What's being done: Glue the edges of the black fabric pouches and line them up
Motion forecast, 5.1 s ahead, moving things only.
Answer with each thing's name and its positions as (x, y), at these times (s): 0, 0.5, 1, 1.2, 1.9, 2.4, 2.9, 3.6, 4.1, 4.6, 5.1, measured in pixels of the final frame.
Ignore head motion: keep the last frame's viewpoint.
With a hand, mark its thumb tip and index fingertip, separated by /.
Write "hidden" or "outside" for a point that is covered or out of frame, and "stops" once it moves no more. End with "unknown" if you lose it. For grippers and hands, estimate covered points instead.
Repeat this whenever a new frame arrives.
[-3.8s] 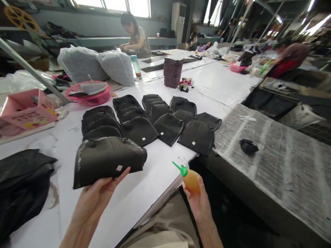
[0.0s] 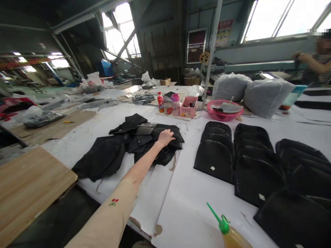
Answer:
black fabric pouch: (170, 135) (165, 118) (174, 222) (180, 216) (181, 215) (184, 220) (180, 215) (169, 218) (165, 205) (164, 204) (178, 211)
left hand: (175, 140)/(173, 139) (161, 124)/(161, 127) (199, 217)/(194, 210) (201, 220)/(198, 213) outside/(172, 237) (173, 213)/(172, 218) (192, 178)/(190, 178) (180, 194)/(178, 196) (173, 187)/(172, 188) (172, 180)/(171, 184) (180, 178)/(174, 173)

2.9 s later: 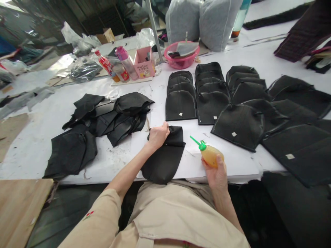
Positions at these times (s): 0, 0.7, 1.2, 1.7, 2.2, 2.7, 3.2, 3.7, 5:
glue bottle with green nozzle: (210, 156) (211, 156) (210, 156) (208, 156) (217, 156) (219, 154) (211, 140) (207, 137) (211, 149)
black fabric pouch: (163, 156) (155, 161) (151, 156) (150, 156) (147, 150) (171, 152) stops
left hand: (164, 128)/(164, 129) (158, 143)/(158, 145) (153, 142)/(153, 143) (150, 138)/(151, 141) (137, 127)/(134, 126) (181, 132)/(178, 132) (182, 139)/(181, 134) stops
right hand: (218, 154)/(212, 151) (217, 154)/(211, 152) (216, 154)/(210, 152) (214, 153)/(210, 152) (226, 155)/(219, 152) (220, 156)/(226, 149) (207, 143)/(222, 133) (202, 139)/(214, 130) (206, 153)/(217, 141)

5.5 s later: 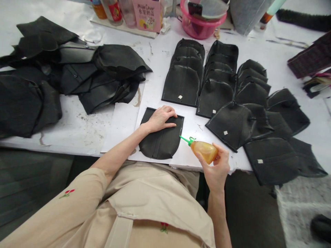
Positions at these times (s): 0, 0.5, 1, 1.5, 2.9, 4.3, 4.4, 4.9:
glue bottle with green nozzle: (203, 151) (203, 160) (201, 167) (200, 169) (211, 174) (205, 175) (204, 175) (198, 176)
left hand: (175, 125)/(176, 119) (175, 125)/(176, 118) (175, 124)/(176, 118) (168, 152)/(172, 144) (174, 146)/(176, 137) (180, 141)/(180, 132) (180, 141)/(180, 132) (178, 143)/(180, 134)
right hand: (198, 153)/(212, 145) (197, 161)/(212, 153) (196, 169)/(211, 161) (194, 172)/(209, 163) (206, 174)/(219, 169) (196, 176)/(215, 172) (195, 176)/(214, 172) (190, 178)/(208, 172)

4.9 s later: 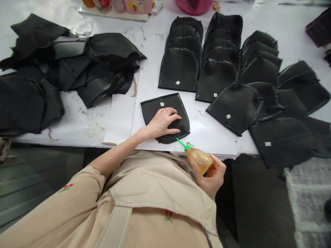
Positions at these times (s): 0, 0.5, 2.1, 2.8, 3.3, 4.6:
glue bottle with green nozzle: (199, 161) (194, 160) (185, 160) (194, 159) (224, 167) (196, 163)
left hand: (177, 131)/(179, 121) (166, 136)/(170, 127) (162, 134)/(168, 128) (165, 134)/(170, 127) (179, 131)/(175, 125) (182, 131)/(177, 123)
right hand: (191, 163)/(209, 156) (186, 163)/(204, 155) (179, 164)/(194, 153) (189, 162)/(203, 154) (225, 169)/(229, 163) (188, 164)/(207, 159)

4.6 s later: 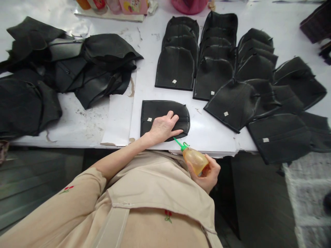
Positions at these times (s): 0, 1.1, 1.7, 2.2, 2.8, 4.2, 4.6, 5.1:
glue bottle with green nozzle: (195, 161) (182, 157) (169, 152) (163, 150) (183, 159) (266, 177) (260, 182) (266, 199)
black fabric pouch: (165, 121) (168, 120) (171, 120) (170, 121) (168, 121) (156, 123) (160, 128) (240, 119)
left hand: (180, 130)/(175, 121) (145, 124)/(141, 123) (144, 124)/(142, 127) (145, 124)/(141, 127) (145, 124)/(140, 125) (144, 120)/(141, 118) (149, 127)/(150, 107) (261, 133)/(278, 113)
right hand: (187, 162)/(205, 156) (173, 162)/(189, 151) (163, 157)/(175, 144) (159, 157)/(169, 143) (173, 164)/(190, 150) (284, 185)/(261, 167) (275, 189)/(258, 173) (284, 208)/(266, 190)

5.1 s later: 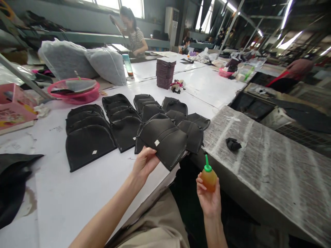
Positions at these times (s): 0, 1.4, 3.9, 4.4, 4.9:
glue bottle with green nozzle: (209, 179) (194, 177) hidden (134, 164) (139, 166)
black fabric pouch: (163, 140) (175, 142) stops
black fabric pouch: (13, 167) (13, 167) (38, 147) outside (36, 229)
left hand: (157, 151)/(158, 135) (164, 169)/(161, 165) (23, 156)/(30, 157) outside outside
right hand: (215, 177)/(206, 172) (199, 173)/(192, 171) unknown

